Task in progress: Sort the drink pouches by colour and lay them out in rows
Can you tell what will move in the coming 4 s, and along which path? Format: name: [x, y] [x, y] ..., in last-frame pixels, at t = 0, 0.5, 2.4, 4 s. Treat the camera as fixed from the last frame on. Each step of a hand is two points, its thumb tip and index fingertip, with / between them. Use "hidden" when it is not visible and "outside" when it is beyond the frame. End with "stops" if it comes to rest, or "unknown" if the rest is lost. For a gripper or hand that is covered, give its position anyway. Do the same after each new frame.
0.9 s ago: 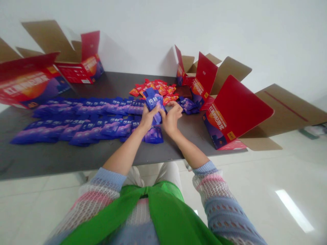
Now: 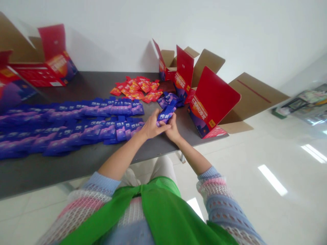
bunch of blue drink pouches: [166, 114] [164, 123] [134, 106] [134, 106]
left hand: [169, 127]/[164, 114] [156, 139]/[162, 122] [120, 110]/[118, 104] [114, 108]/[117, 107]
right hand: [158, 122]/[166, 112] [155, 133]/[166, 115] [140, 104]/[152, 99] [160, 97]/[173, 90]

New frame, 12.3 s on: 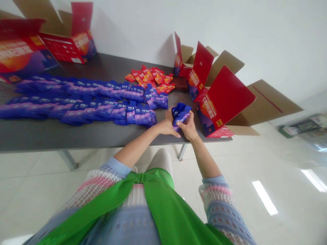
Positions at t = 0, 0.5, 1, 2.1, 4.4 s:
bunch of blue drink pouches: [180, 115] [178, 110] [162, 113] [169, 118] [169, 121]
left hand: [178, 133]/[176, 110] [181, 125]/[172, 109] [174, 116]/[166, 111] [156, 104]/[141, 92] [160, 94]/[156, 87]
right hand: [177, 121]/[185, 108] [171, 109]/[173, 111] unknown

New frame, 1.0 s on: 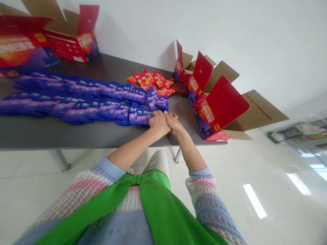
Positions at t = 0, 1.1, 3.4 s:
bunch of blue drink pouches: [162, 116] [169, 121] [168, 124]
left hand: [174, 120]/[166, 114] [157, 107]/[144, 95] [160, 98]/[157, 90]

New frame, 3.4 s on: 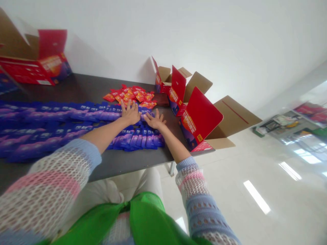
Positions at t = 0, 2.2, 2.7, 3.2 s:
left hand: [141, 113]/[137, 105] [141, 115]/[145, 112] [151, 111]/[155, 112] [152, 125]/[153, 123]
right hand: [143, 115]/[147, 113] [163, 117]/[169, 116] [165, 114]/[167, 115] [162, 113]/[164, 114]

